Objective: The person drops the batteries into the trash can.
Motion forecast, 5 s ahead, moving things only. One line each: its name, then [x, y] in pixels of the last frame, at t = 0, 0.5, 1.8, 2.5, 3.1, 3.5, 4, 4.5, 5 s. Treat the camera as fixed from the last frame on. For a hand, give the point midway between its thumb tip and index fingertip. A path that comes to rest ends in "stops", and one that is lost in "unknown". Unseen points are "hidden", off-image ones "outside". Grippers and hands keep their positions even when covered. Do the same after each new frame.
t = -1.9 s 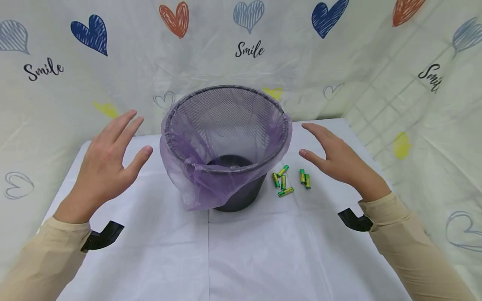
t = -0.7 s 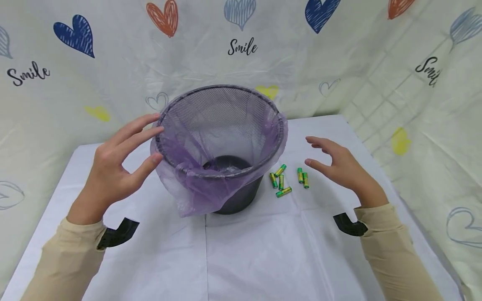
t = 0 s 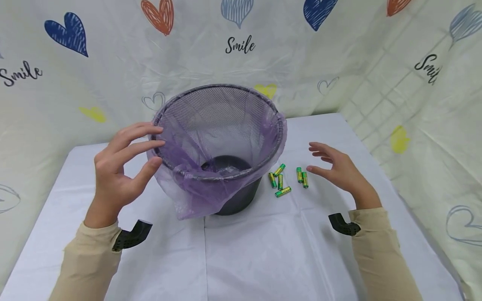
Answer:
green and yellow battery: [305, 180] [305, 180] [304, 178] [304, 178] [303, 171] [304, 164] [302, 160] [302, 156] [305, 151]
right hand: [315, 157] [312, 166] [310, 180] [311, 180] [311, 173] [312, 166] [312, 161] [311, 158] [316, 153]

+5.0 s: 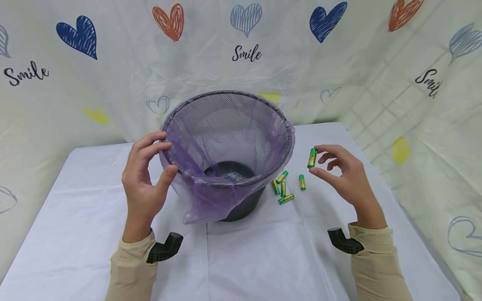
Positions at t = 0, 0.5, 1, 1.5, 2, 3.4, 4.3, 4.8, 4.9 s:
green and yellow battery: [313, 158] [312, 152] [308, 146] [305, 138] [301, 134] [279, 128] [269, 140] hidden hidden
right hand: [321, 160] [321, 156] [318, 149] [315, 140] [310, 136] [288, 130] [283, 134] [286, 133] [287, 133]

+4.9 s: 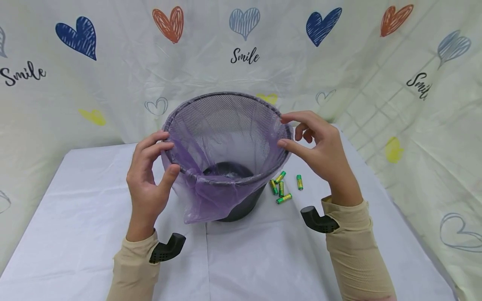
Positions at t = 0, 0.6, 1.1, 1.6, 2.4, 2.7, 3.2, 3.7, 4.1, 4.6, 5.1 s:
right hand: [288, 132] [295, 133] [301, 136] [307, 139] [313, 146] [318, 148] [322, 152] [325, 159] [320, 166] [320, 170] [319, 170]

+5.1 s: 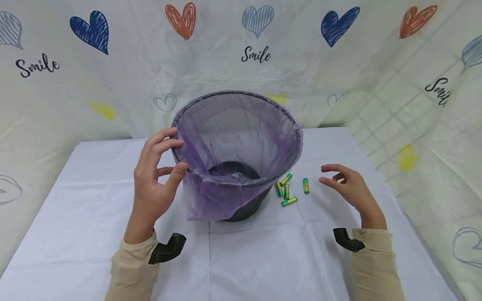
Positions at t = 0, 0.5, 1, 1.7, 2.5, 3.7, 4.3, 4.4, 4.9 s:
green and yellow battery: [306, 186] [306, 186] [306, 186] [306, 186] [306, 184] [308, 180] [310, 170] stops
right hand: [328, 175] [322, 180] [318, 184] [314, 186] [312, 186] [315, 181] [317, 171] stops

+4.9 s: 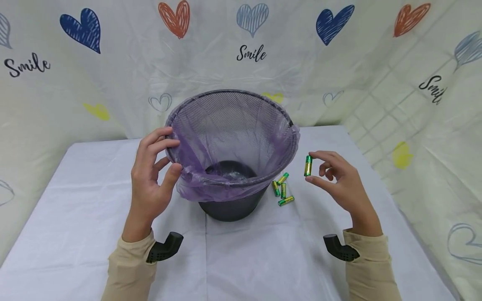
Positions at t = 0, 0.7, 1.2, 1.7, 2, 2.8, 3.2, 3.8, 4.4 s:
green and yellow battery: [308, 166] [314, 153] [308, 145] [297, 135] [287, 133] [286, 139] [268, 152] [244, 171] [244, 171]
right hand: [316, 168] [323, 157] [318, 147] [306, 138] [297, 137] [296, 141] [295, 143] [310, 146] [317, 155]

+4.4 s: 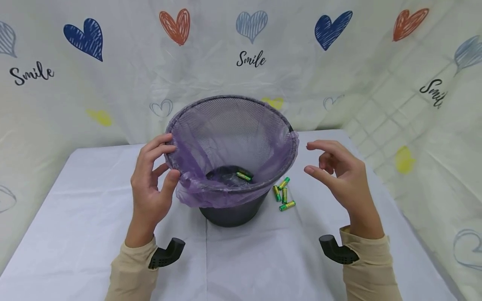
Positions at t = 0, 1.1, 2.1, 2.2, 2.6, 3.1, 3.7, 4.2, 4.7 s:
green and yellow battery: [284, 183] [284, 183] [284, 183] [284, 183] [284, 183] [281, 182] [284, 183] [283, 180] [297, 166]
right hand: [317, 160] [311, 171] [297, 180] [296, 181] [292, 183] [288, 183] [291, 184] [291, 182] [305, 167]

